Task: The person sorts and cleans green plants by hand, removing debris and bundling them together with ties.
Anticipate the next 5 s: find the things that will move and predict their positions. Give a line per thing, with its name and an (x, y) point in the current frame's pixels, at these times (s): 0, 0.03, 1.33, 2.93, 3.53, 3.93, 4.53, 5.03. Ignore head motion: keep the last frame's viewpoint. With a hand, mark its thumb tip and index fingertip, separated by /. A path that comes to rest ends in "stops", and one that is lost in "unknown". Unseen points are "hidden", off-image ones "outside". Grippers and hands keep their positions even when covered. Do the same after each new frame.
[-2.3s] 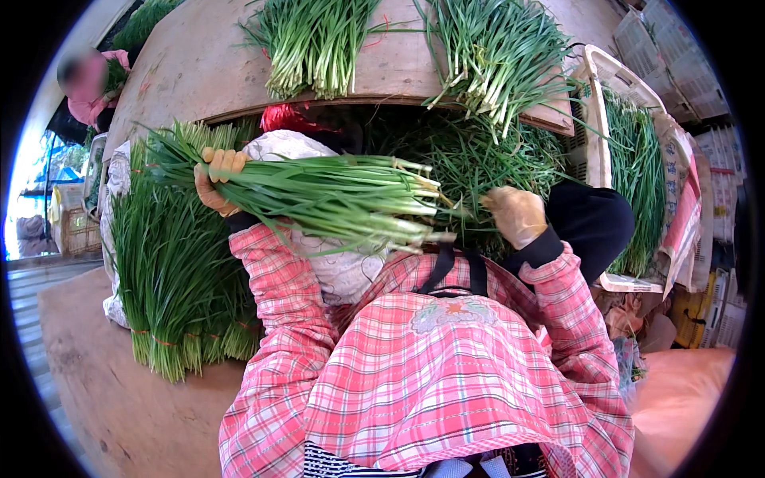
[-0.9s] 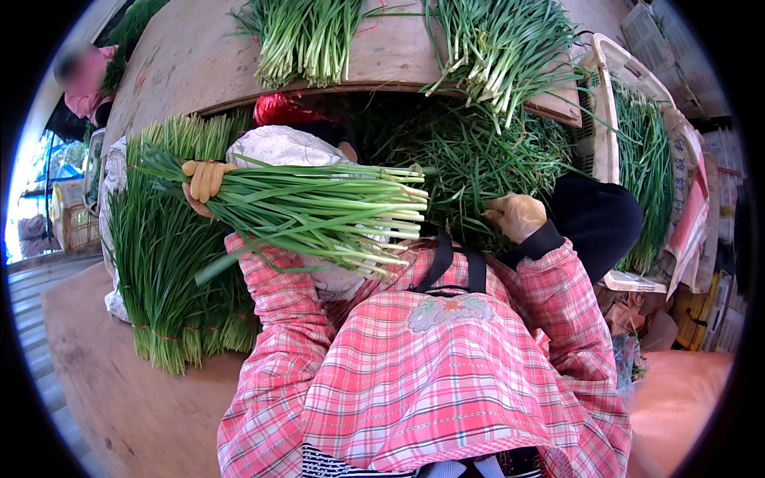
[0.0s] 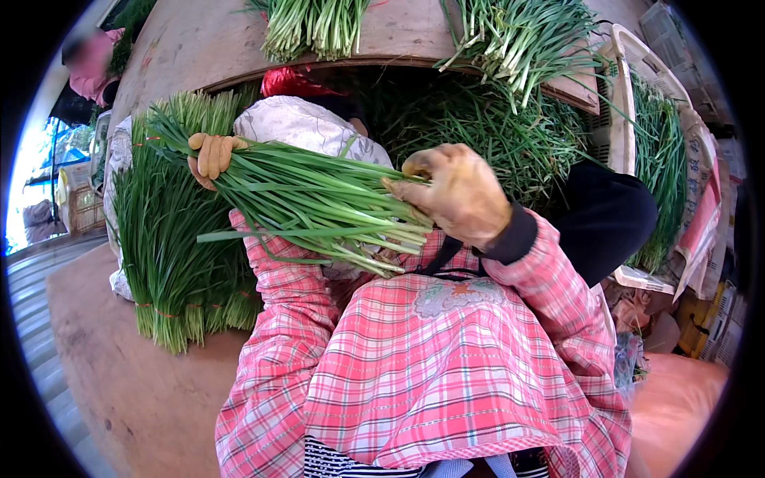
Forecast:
bunch of green garlic chives: (305, 194) (303, 193) (316, 147) (319, 156) (330, 150) (314, 144) (322, 146) (308, 162)
left hand: (191, 166)/(190, 148) (191, 165)/(189, 147) (198, 148)/(202, 139) (208, 154)/(214, 130) (215, 149)/(223, 124) (213, 152)/(218, 131) (215, 153)/(221, 127) (206, 174)/(217, 179)
right hand: (434, 200)/(416, 179) (423, 200)/(404, 185) (548, 199)/(542, 194) (397, 186)/(383, 168) (478, 199)/(465, 164) (409, 273)/(406, 271) (513, 166)/(498, 96) (475, 180)/(472, 179)

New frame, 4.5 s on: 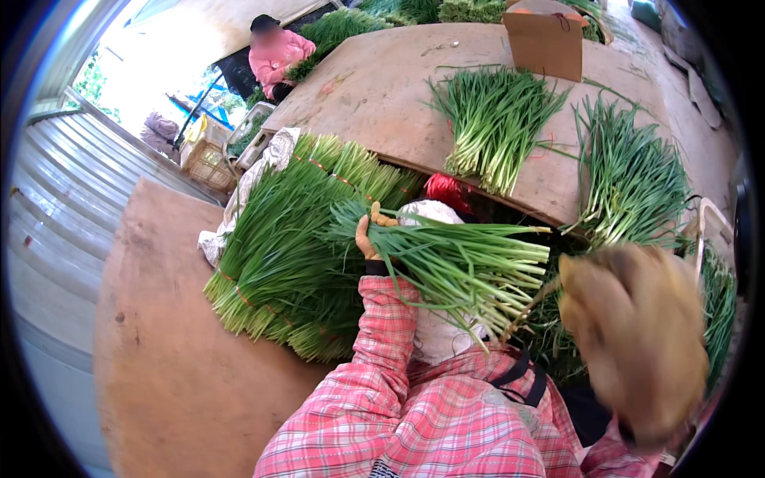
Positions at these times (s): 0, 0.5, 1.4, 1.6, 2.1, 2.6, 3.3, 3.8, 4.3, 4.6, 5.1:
bunch of green garlic chives: (445, 257) (429, 264) (426, 287) (431, 290) (425, 293) (424, 297) (429, 287) (436, 257) (438, 268) (431, 269) (437, 270)
left hand: (361, 217)/(375, 200) (346, 227)/(353, 237) (349, 219)/(348, 249) (347, 229)/(350, 227) (355, 224)/(358, 220) (353, 226)/(360, 214) (356, 231)/(366, 216) (347, 224)/(358, 211) (349, 224)/(361, 208) (356, 220)/(368, 205) (351, 226)/(361, 212)
right hand: (578, 310)/(582, 274) (549, 325)/(547, 324) (485, 286)/(482, 279) (510, 309)/(508, 303) (518, 287)/(532, 256) (537, 317)/(547, 313) (538, 308)/(537, 310) (568, 307)/(563, 312) (493, 339)/(488, 307) (480, 289)/(484, 289) (580, 337)/(585, 331)

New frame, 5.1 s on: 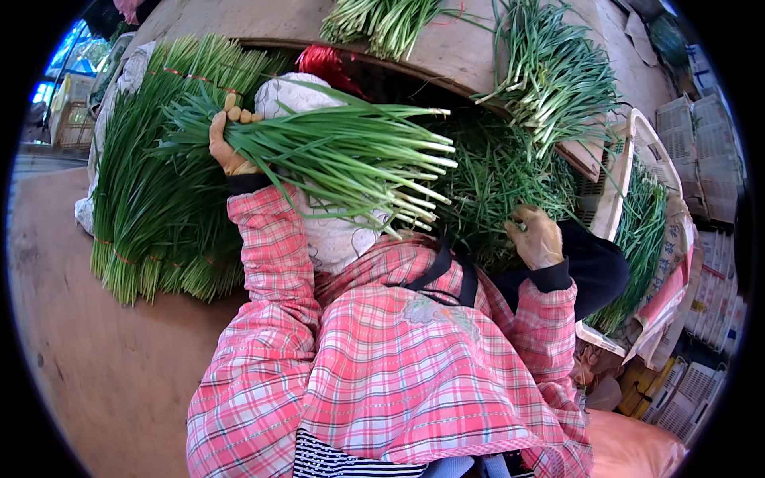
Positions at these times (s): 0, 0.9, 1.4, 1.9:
left hand: (218, 114)/(230, 95) (229, 112)/(238, 99) (243, 91)/(250, 84) (238, 95)/(245, 98)
right hand: (512, 223)/(518, 216) (460, 207)/(480, 173) (512, 197)/(510, 192) (436, 185)/(443, 161)

